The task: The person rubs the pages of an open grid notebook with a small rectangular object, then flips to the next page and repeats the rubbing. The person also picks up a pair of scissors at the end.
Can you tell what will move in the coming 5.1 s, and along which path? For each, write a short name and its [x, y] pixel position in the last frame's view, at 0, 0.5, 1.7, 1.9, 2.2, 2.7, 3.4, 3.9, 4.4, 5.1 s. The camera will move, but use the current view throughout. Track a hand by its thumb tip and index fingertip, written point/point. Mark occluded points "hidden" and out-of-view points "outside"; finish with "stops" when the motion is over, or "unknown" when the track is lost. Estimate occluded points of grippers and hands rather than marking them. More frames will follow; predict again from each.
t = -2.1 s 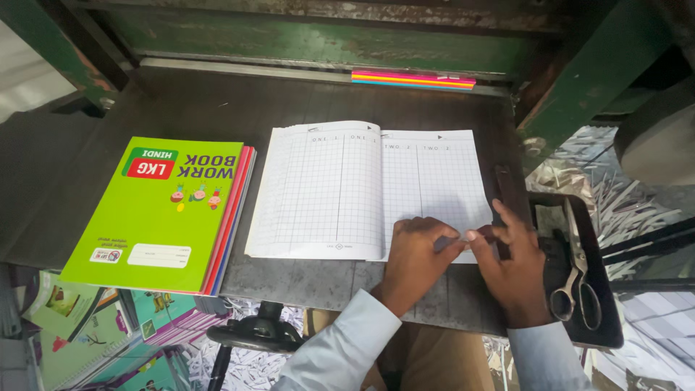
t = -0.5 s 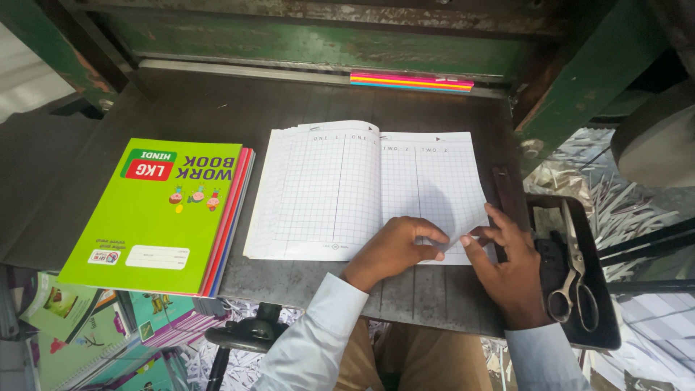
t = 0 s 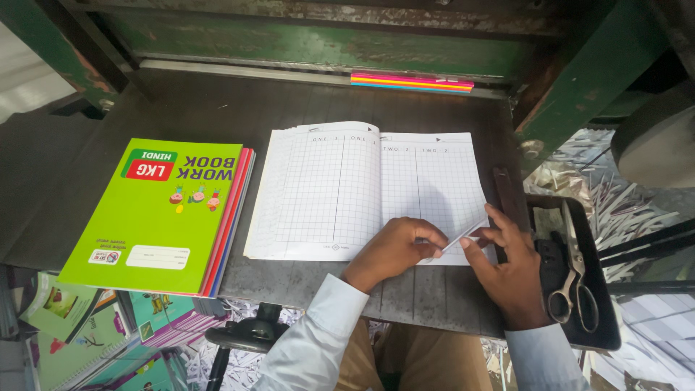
left hand: [439, 252]/[445, 247] [442, 253]/[442, 244] [446, 229]/[442, 204] [439, 220]/[437, 199] [417, 211]/[412, 204] [399, 194]/[387, 211] [350, 205]/[342, 196] [321, 219]/[275, 174] [299, 208]/[292, 203] [296, 226]/[301, 208]
right hand: [464, 242]/[489, 208] [474, 246]/[503, 202] [456, 248]/[457, 227] [457, 248]/[460, 239] stops

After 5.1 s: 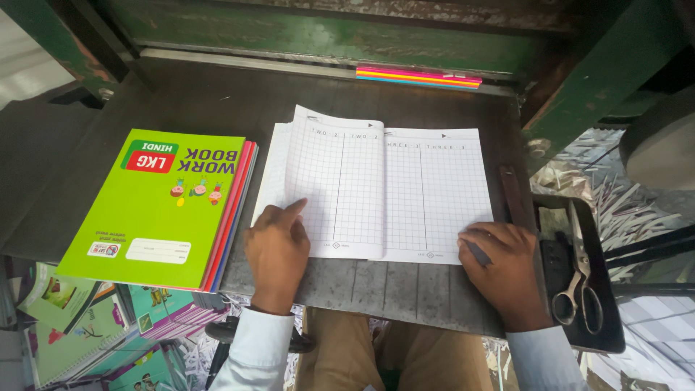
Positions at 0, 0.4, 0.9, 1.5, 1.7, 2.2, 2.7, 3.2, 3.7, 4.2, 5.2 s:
dark brown rectangular bar: [513, 199] [513, 199] [513, 199] [514, 198] [514, 198] [468, 167] [393, 197] [386, 205] [385, 201] [385, 190] [388, 169]
right hand: [463, 245]/[463, 237] [462, 245]/[464, 238] [484, 235]/[488, 223] [514, 218]/[516, 207] [510, 223]/[519, 203] [485, 199]/[481, 175] [422, 218]/[397, 195] [401, 216]/[392, 211] [402, 211]/[389, 207] [402, 202]/[389, 197] [402, 180]/[389, 174]

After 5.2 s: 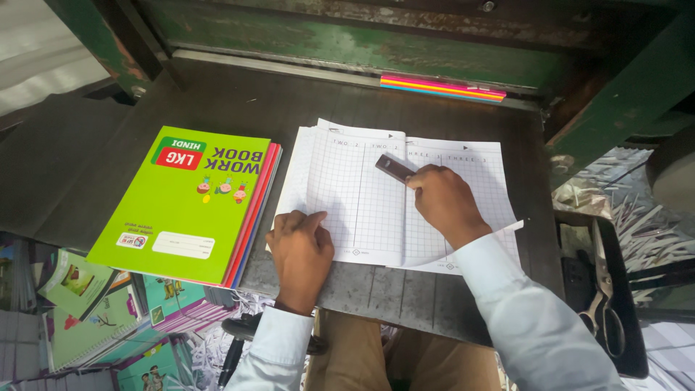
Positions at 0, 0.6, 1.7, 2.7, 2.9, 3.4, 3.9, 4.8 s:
dark brown rectangular bar: [407, 177] [410, 161] [414, 143] [410, 153] [408, 160] [405, 171] [404, 187] [402, 201]
right hand: [421, 189]/[408, 182] [421, 172]/[411, 166] [425, 152]/[414, 145] [418, 165]/[416, 153] [420, 168]/[408, 155] [420, 182]/[406, 169] [418, 196]/[406, 183] [418, 211]/[405, 197]

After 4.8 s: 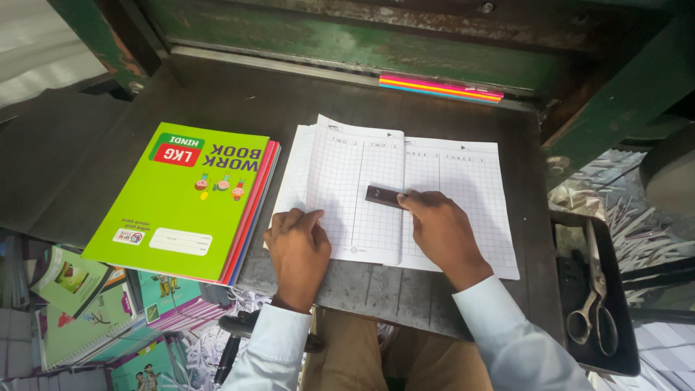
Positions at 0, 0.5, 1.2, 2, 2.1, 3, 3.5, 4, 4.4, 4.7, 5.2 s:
dark brown rectangular bar: [400, 200] [400, 207] [398, 220] [396, 242] [395, 245] [395, 261] [394, 250] [403, 220] [423, 206] [438, 203] [465, 198]
right hand: [415, 210]/[403, 196] [415, 217]/[401, 205] [416, 230]/[400, 218] [414, 256]/[397, 240] [414, 258]/[397, 243] [412, 274]/[395, 258] [412, 264]/[394, 249] [411, 235]/[403, 222] [425, 226]/[423, 210] [437, 221]/[441, 207] [461, 214]/[468, 202]

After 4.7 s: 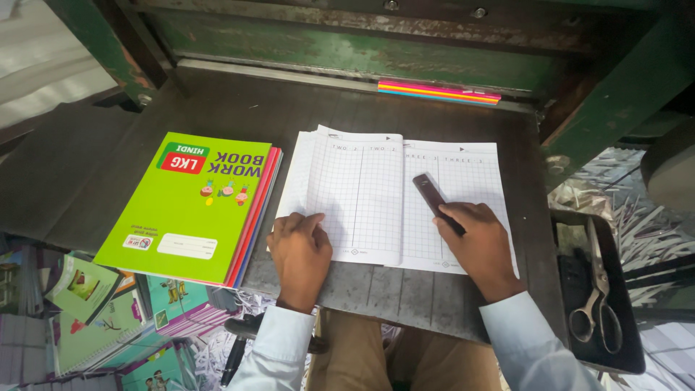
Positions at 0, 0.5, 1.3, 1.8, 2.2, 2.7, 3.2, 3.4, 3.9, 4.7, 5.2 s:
dark brown rectangular bar: [439, 204] [465, 197] [506, 195] [510, 190] [515, 193] stops
left hand: [318, 230]/[323, 216] [318, 229]/[322, 216] [319, 230]/[323, 217] [319, 230]/[322, 216] [318, 229]/[322, 210] [414, 256]/[417, 241] [443, 278]/[440, 250] [442, 276]/[438, 249] [440, 269]/[437, 251] [432, 257]/[424, 253] [432, 258]/[425, 252]
right hand: [438, 223]/[443, 208] [462, 215]/[469, 203] [502, 207]/[507, 200] [508, 206]/[511, 195] [493, 211]/[508, 205] [493, 209]/[507, 202] [508, 200]/[508, 206] [521, 201]/[506, 209] [531, 197]/[511, 205] [493, 219]/[508, 207] [449, 240]/[452, 225]

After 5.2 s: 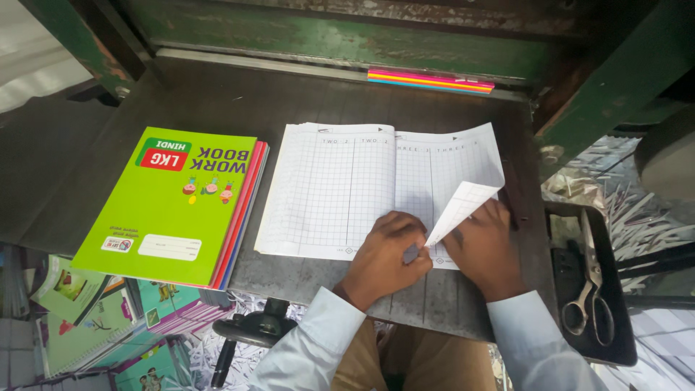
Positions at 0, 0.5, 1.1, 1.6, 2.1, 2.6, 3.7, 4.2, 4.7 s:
left hand: [425, 253]/[417, 247] [440, 228]/[425, 202] [388, 193]/[380, 142] [355, 194]/[355, 178] [325, 215]/[327, 201] [309, 225]/[309, 214] [319, 211]/[319, 208] [313, 211]/[314, 199] [317, 207]/[315, 205]
right hand: [442, 233]/[445, 218] [430, 235]/[437, 205] [422, 235]/[436, 202] stops

